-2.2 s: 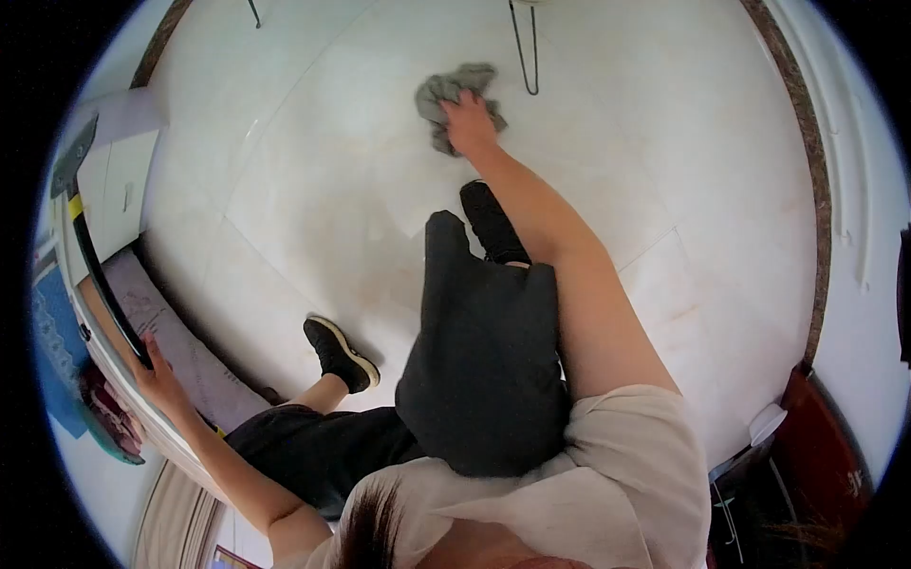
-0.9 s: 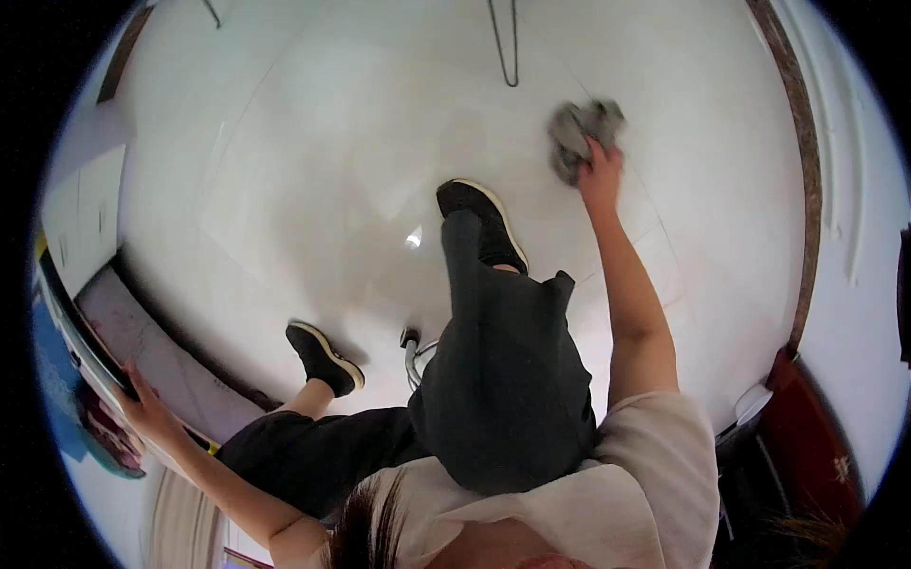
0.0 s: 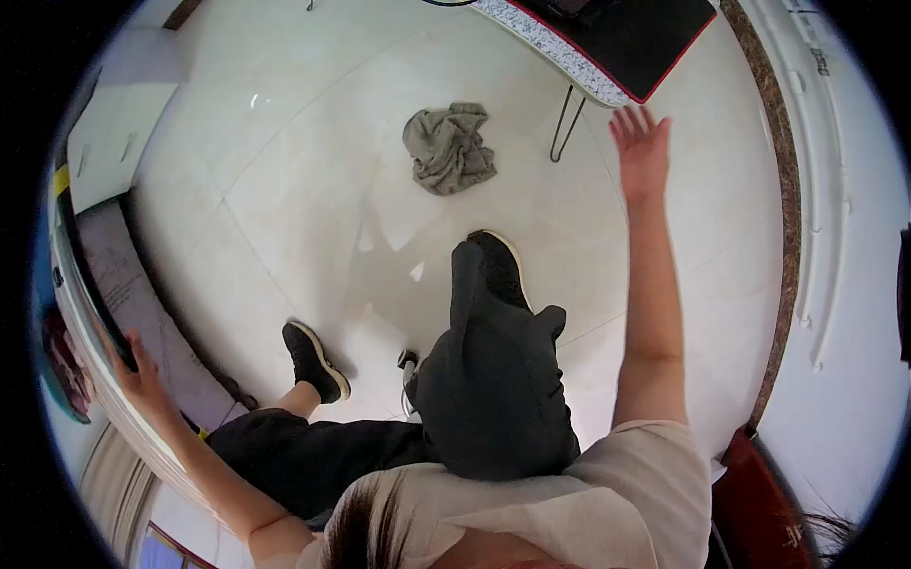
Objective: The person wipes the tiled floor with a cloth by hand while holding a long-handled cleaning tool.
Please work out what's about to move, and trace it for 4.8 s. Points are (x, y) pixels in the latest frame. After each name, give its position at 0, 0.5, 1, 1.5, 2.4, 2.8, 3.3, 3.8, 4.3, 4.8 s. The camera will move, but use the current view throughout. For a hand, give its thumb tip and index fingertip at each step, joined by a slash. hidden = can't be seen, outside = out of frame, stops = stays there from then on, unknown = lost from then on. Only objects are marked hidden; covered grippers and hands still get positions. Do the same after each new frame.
gray cleaning cloth: (450, 148) (450, 148) (450, 148) (450, 148) (555, 124) (466, 63) (474, 162) (499, 170) (339, 166) (265, 326)
long black and yellow scraper: (91, 284) (93, 293) (107, 269) (102, 272) (107, 339) (100, 336) (116, 329) (120, 374) (145, 406) (159, 433)
small folding table with black mat and laptop: (612, 28) (598, 1) (668, 11) outside stops
left hand: (132, 337)/(132, 332) (135, 340)/(133, 333) (141, 320)/(139, 315) (139, 323)/(135, 319) (143, 369)/(139, 360) (135, 359)/(135, 355) (148, 357)/(148, 355) (144, 386)/(145, 386) (155, 414)/(151, 411) (160, 433)/(157, 428)
right hand: (663, 121)/(636, 105) (657, 37)/(650, 37) (703, 24)/(699, 25) (471, 188)/(480, 145) (533, 151)/(550, 125) (477, 86)/(474, 56) (476, 202)/(466, 174) (484, 190)/(497, 163) (326, 181)/(328, 141) (279, 373)/(212, 350)

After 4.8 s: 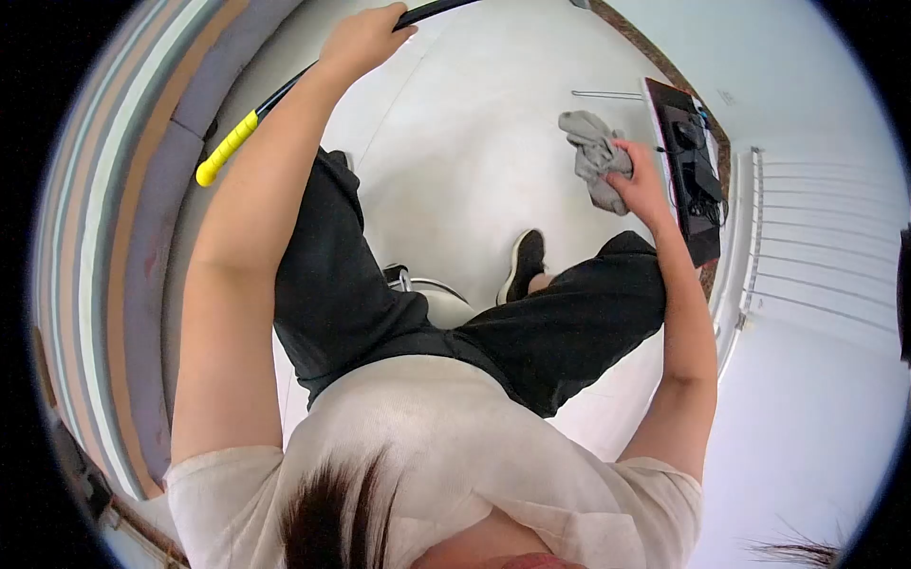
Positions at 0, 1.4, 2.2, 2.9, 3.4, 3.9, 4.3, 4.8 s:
gray cleaning cloth: (595, 159) (623, 138) (600, 270) (571, 148) (614, 165) (597, 145) (528, 116) (487, 205)
long black and yellow scraper: (396, 21) outside outside outside outside outside outside (381, 6)
left hand: (415, 26)/(397, 20) outside (448, 10)/(427, 0) (439, 11)/(421, 7) (423, 13)/(408, 14) (426, 13)/(412, 14) (412, 16)/(396, 15) (380, 24)/(370, 21)
right hand: (610, 175)/(618, 143) (633, 154)/(639, 130) (581, 278)/(601, 278) (569, 169)/(572, 150) (605, 177)/(612, 168) (592, 156)/(602, 147) (531, 142)/(532, 121) (505, 218)/(491, 216)

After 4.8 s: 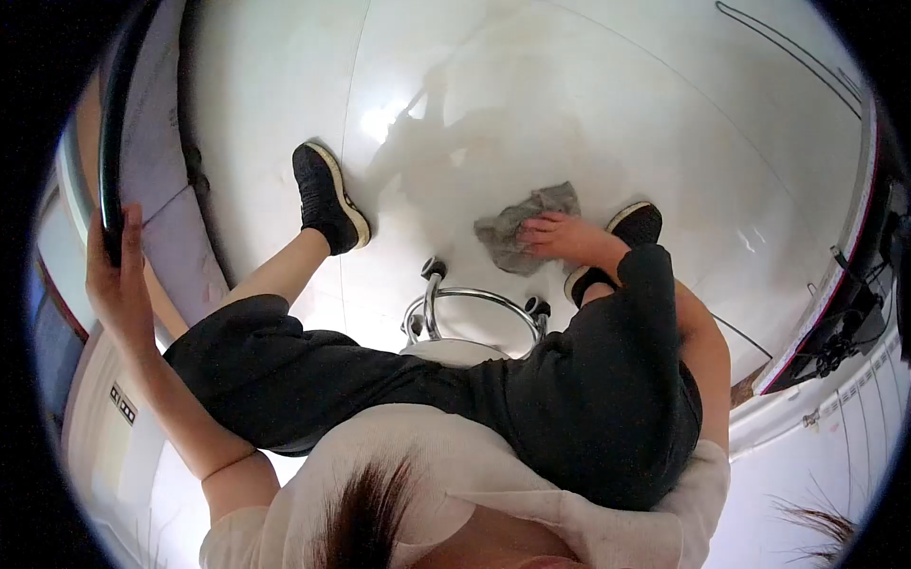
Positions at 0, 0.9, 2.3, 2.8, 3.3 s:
gray cleaning cloth: (524, 229) (459, 219) (589, 34) (618, 7) (552, 182)
long black and yellow scraper: (111, 171) (108, 171) (99, 151) (91, 187) (86, 180)
left hand: (129, 218)/(124, 206) (128, 215)/(122, 202) (121, 186)/(116, 169) (117, 199)/(112, 186) (108, 213)/(104, 202)
right hand: (554, 245)/(529, 243) (484, 237)/(464, 234) (630, 77)/(609, 50) (639, 42)/(628, 11) (587, 183)/(567, 177)

